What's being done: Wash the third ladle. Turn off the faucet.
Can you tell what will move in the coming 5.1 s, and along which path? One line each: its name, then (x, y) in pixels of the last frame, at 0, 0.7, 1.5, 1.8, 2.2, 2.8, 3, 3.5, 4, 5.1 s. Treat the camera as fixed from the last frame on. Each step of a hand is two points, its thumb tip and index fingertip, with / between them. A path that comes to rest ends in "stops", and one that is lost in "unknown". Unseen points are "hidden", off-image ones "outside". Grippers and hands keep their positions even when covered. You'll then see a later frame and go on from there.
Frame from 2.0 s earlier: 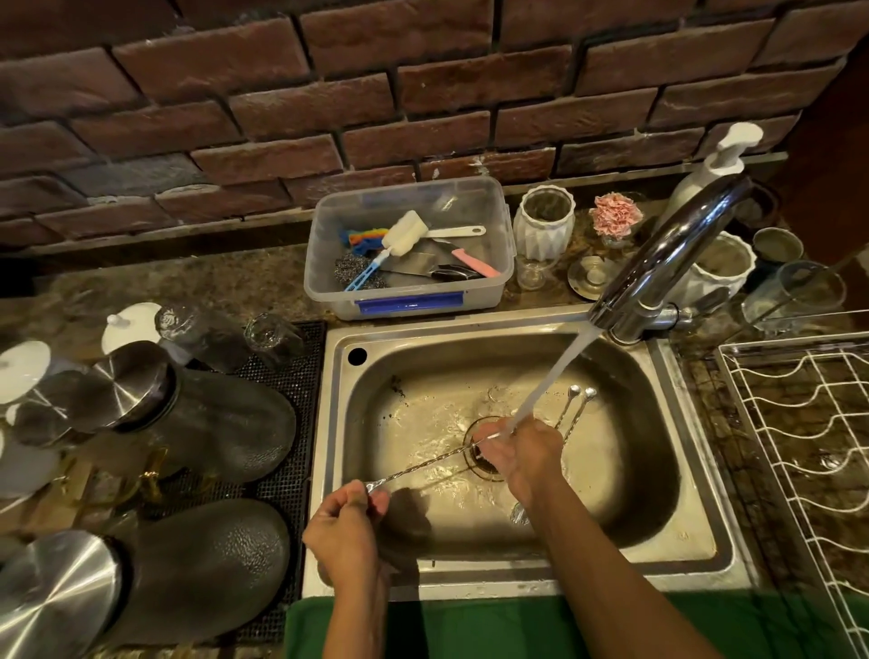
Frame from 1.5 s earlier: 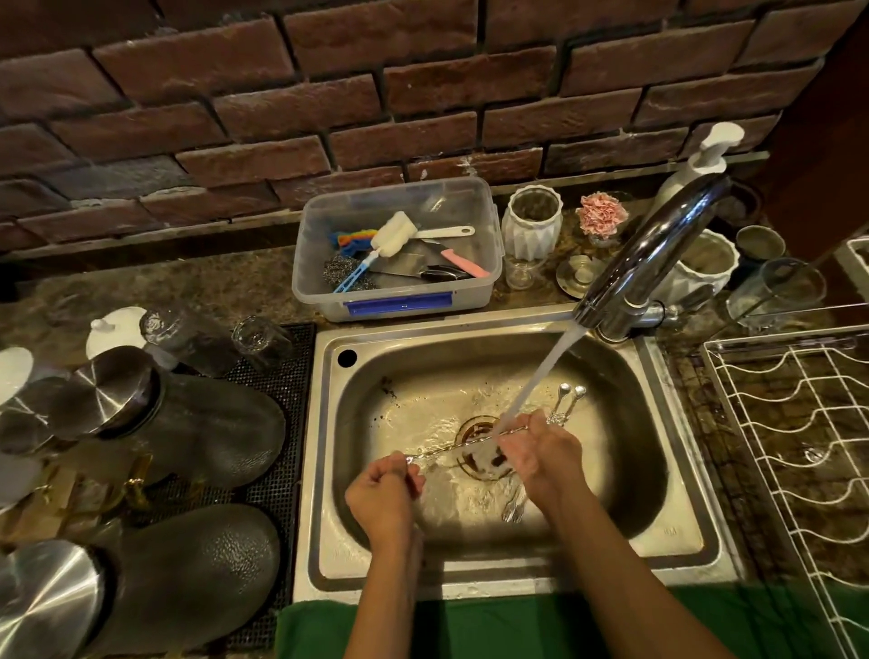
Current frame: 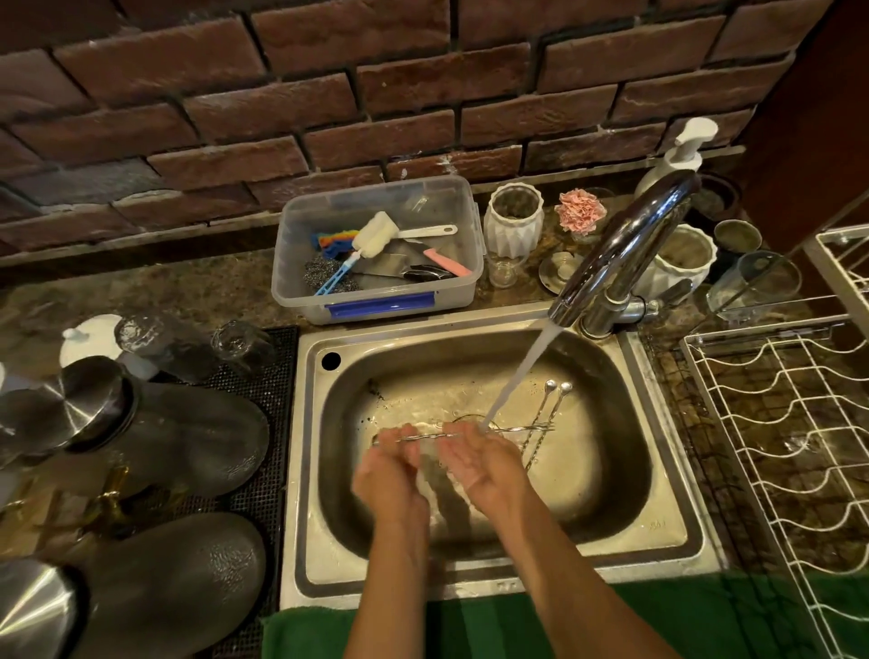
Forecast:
twisted metal bar spoon: (464, 433) (421, 444) (489, 426) (505, 442) (550, 450) (535, 453) stops
left hand: (401, 440)/(405, 434) (380, 439)/(387, 439) (494, 430)/(497, 437) (494, 440)/(501, 443) (479, 448)/(481, 447) (462, 465)/(470, 462) (453, 474)/(460, 465) (486, 560)/(469, 534) (498, 581)/(469, 537) (495, 581)/(467, 550)
right hand: (459, 429)/(452, 426) (491, 432)/(479, 433) (506, 477)/(497, 474) (505, 465)/(488, 474) (540, 475)/(541, 472) (524, 475)/(528, 477) (538, 467)/(536, 469) (549, 496)/(539, 515) (584, 462)/(572, 459) (680, 272)/(654, 277)

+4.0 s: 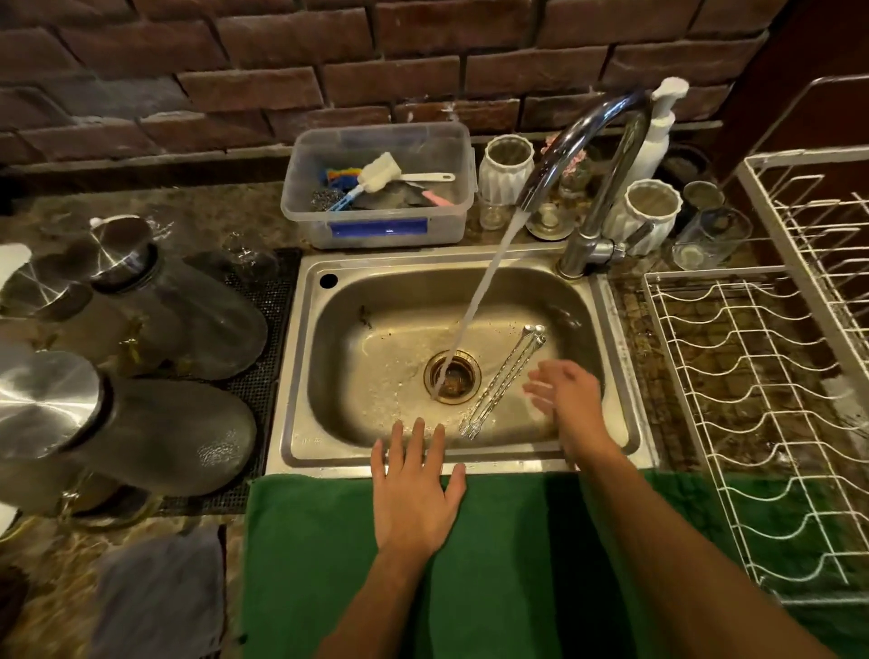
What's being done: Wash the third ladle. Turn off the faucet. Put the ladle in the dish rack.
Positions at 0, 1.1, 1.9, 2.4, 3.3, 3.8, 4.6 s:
twisted metal bar spoon: (505, 385) (505, 385) (505, 385) (507, 385) (749, 385) outside outside
left hand: (459, 464)/(438, 434) (457, 466)/(436, 445) (455, 468)/(434, 448) (454, 465)/(432, 448) (576, 474)/(553, 431) (631, 474)/(594, 423) (628, 474)/(591, 428)
right hand: (544, 369)/(534, 367) (643, 209)/(622, 219) (513, 380)/(514, 381) (516, 375)/(517, 378) (763, 353)/(754, 360) outside outside

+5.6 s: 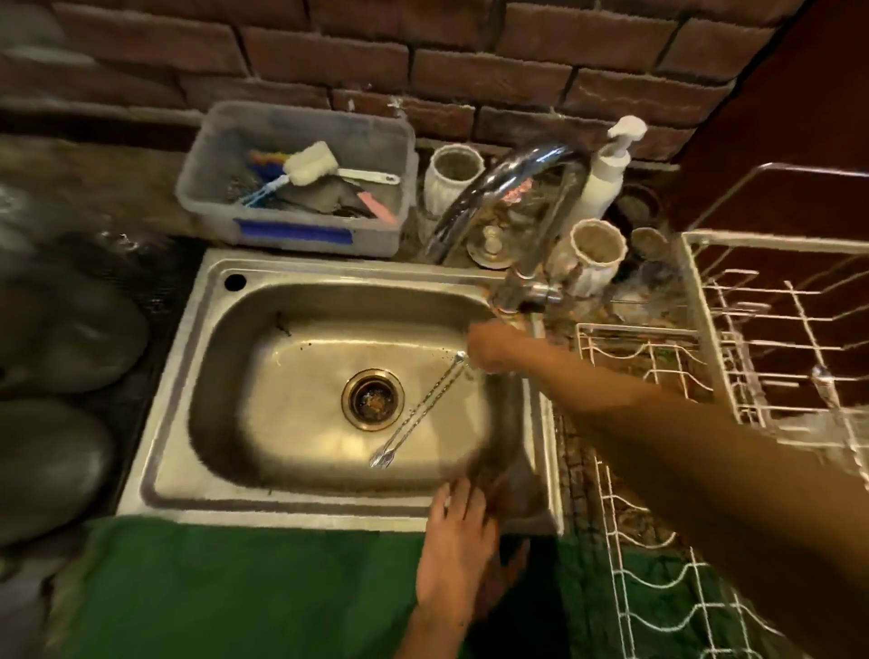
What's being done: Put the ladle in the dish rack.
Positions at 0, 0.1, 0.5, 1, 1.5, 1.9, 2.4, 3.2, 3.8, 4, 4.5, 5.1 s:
twisted metal bar spoon: (422, 412) (422, 412) (430, 408) (444, 390) (525, 406) outside (822, 503) (817, 519) stops
twisted metal bar spoon: (417, 408) (417, 408) (417, 408) (417, 408) (417, 408) (417, 408) (417, 408) (417, 408) (417, 408) (421, 405) (429, 395) (575, 450)
left hand: (509, 538)/(485, 517) (509, 542)/(494, 509) (529, 522)/(513, 512) (529, 546)/(508, 494) (536, 543)/(510, 478) (540, 542)/(514, 470) (529, 544)/(501, 487) (527, 544)/(499, 492) (531, 546)/(510, 497) (526, 554)/(506, 496) (529, 554)/(512, 500) (528, 538)/(510, 480)
right hand: (474, 354)/(472, 347) (460, 372)/(463, 369) (429, 400)/(435, 397) (439, 379)/(444, 375) (540, 368)/(544, 366) outside (844, 487)/(850, 505) (821, 369)/(815, 381) (434, 396)/(436, 393) (430, 394)/(436, 392) (433, 383)/(438, 380) (589, 395)/(584, 387)

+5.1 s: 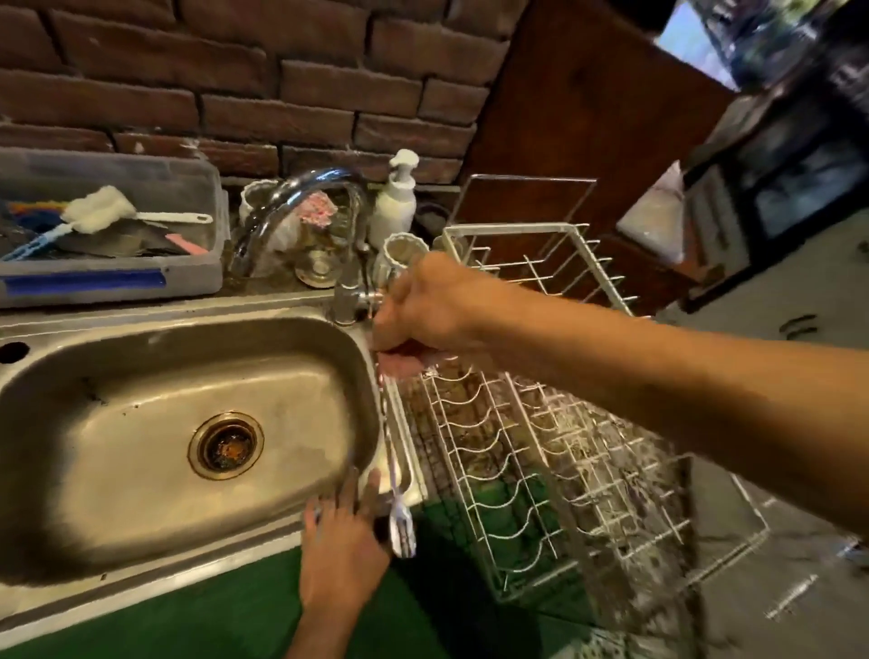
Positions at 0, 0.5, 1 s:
twisted metal bar spoon: (383, 394) (603, 381) (580, 408)
right hand: (383, 350)/(379, 346) (587, 354)/(590, 355) (570, 371)/(568, 381)

